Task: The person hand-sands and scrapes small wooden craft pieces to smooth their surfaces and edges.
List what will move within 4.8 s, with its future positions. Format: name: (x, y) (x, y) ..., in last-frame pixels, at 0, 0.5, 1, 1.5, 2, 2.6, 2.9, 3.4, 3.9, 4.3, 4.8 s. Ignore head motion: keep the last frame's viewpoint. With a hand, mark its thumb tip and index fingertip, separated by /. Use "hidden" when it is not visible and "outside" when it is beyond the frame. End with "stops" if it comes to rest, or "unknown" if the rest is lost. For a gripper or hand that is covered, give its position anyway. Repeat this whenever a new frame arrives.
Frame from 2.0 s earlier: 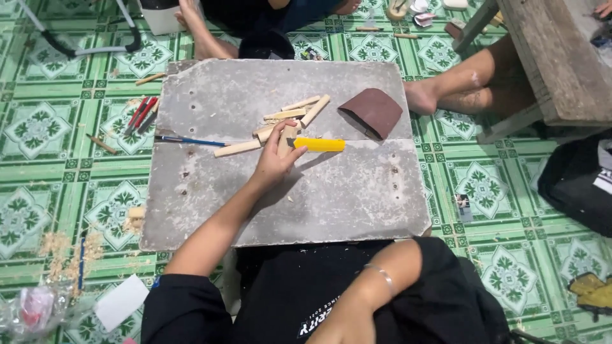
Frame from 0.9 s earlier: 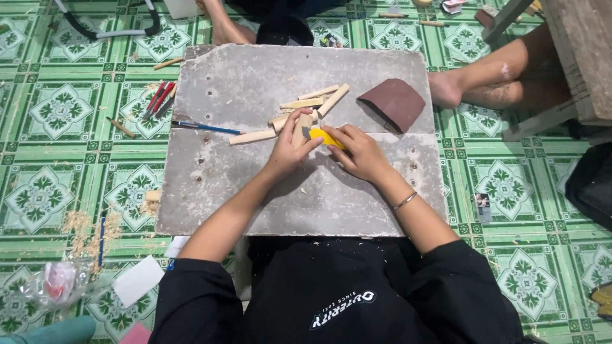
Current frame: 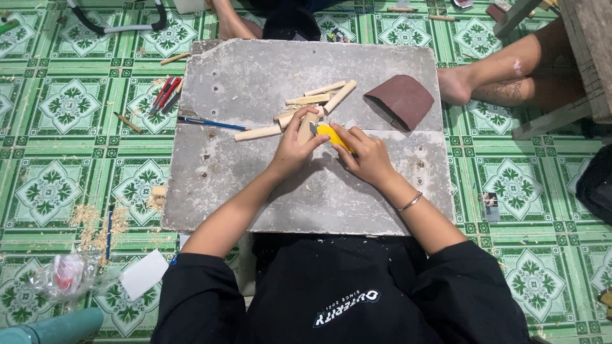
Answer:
left hand: (331, 137)/(318, 105) (330, 131)/(317, 105) (333, 148)/(318, 101) (331, 144)/(320, 110) (331, 140)/(319, 106) (331, 149)/(317, 103) (332, 151)/(320, 109) (328, 148)/(317, 107) (330, 147)/(317, 105) (331, 142)/(317, 106) (331, 147)/(320, 106)
right hand: (334, 147)/(331, 124) (336, 143)/(335, 120) (335, 152)/(334, 135) (336, 150)/(334, 133) (335, 149)/(335, 130) (338, 153)/(338, 136) (337, 155)/(338, 137) (336, 152)/(336, 135) (334, 151)/(334, 134) (334, 147)/(334, 129) (336, 151)/(337, 134)

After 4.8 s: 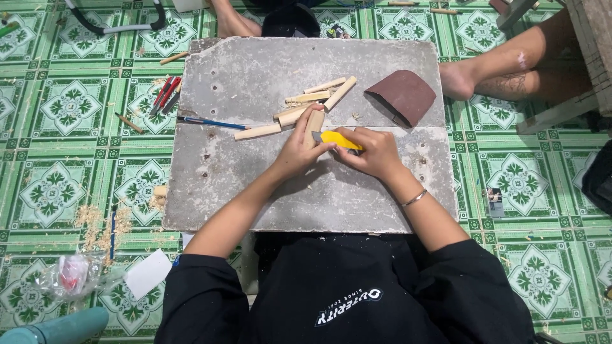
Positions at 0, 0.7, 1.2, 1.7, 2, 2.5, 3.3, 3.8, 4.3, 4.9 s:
yellow utility knife: (339, 140) (338, 137) (339, 142) (339, 135) (341, 139) (340, 139) (338, 135) (341, 128) (340, 138) (341, 140)
right hand: (337, 148)/(337, 131) (335, 145)/(337, 126) (337, 149)/(336, 132) (334, 144)/(337, 125) (338, 146)/(339, 128) (336, 147)/(338, 128) (334, 144)/(338, 125) (337, 135)/(343, 118) (337, 145)/(338, 129) (338, 147)/(338, 130)

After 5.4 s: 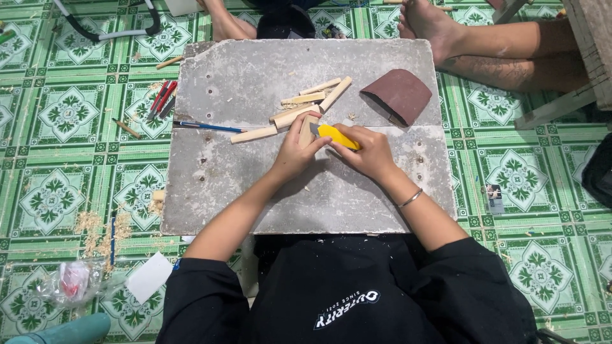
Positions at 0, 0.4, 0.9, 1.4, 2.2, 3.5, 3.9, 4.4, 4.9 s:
yellow utility knife: (337, 137) (338, 138) (335, 138) (338, 131) (352, 119) (350, 124) (352, 124) (340, 140) (341, 139)
left hand: (328, 141)/(319, 116) (331, 143)/(319, 115) (332, 138)/(320, 111) (330, 134)/(317, 112) (323, 138)/(324, 134) (329, 145)/(327, 131) (330, 145)/(323, 121) (332, 143)/(321, 112) (333, 143)/(319, 111)
right hand: (335, 144)/(336, 127) (335, 145)/(335, 127) (333, 144)/(335, 126) (333, 137)/(338, 121) (327, 144)/(349, 109) (329, 150)/(347, 112) (329, 147)/(347, 112) (337, 149)/(337, 131) (336, 147)/(336, 129)

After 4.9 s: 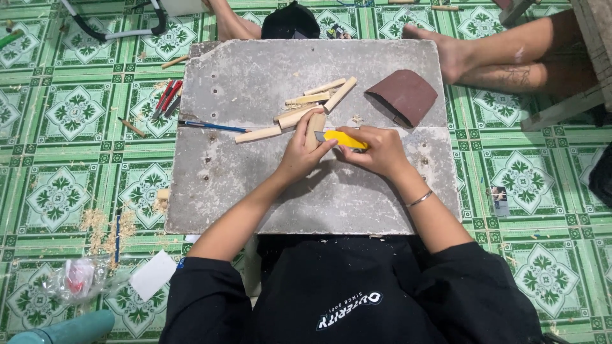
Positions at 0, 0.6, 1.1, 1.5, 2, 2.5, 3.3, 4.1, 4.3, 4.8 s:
left hand: (336, 144)/(322, 112) (333, 139)/(319, 112) (332, 139)/(316, 105) (334, 142)/(320, 113) (331, 130)/(317, 107) (336, 144)/(321, 113) (332, 138)/(317, 113) stops

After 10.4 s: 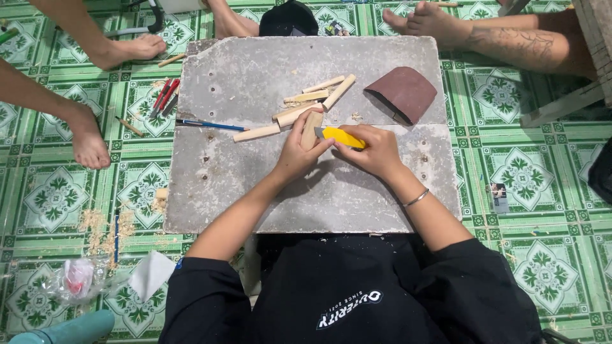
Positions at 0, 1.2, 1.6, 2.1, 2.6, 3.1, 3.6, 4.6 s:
left hand: (333, 142)/(320, 108) (332, 137)/(318, 107) (331, 135)/(316, 107) (330, 132)/(315, 108) (328, 134)/(307, 109) (327, 136)/(310, 107) (327, 138)/(311, 106) (328, 131)/(304, 99)

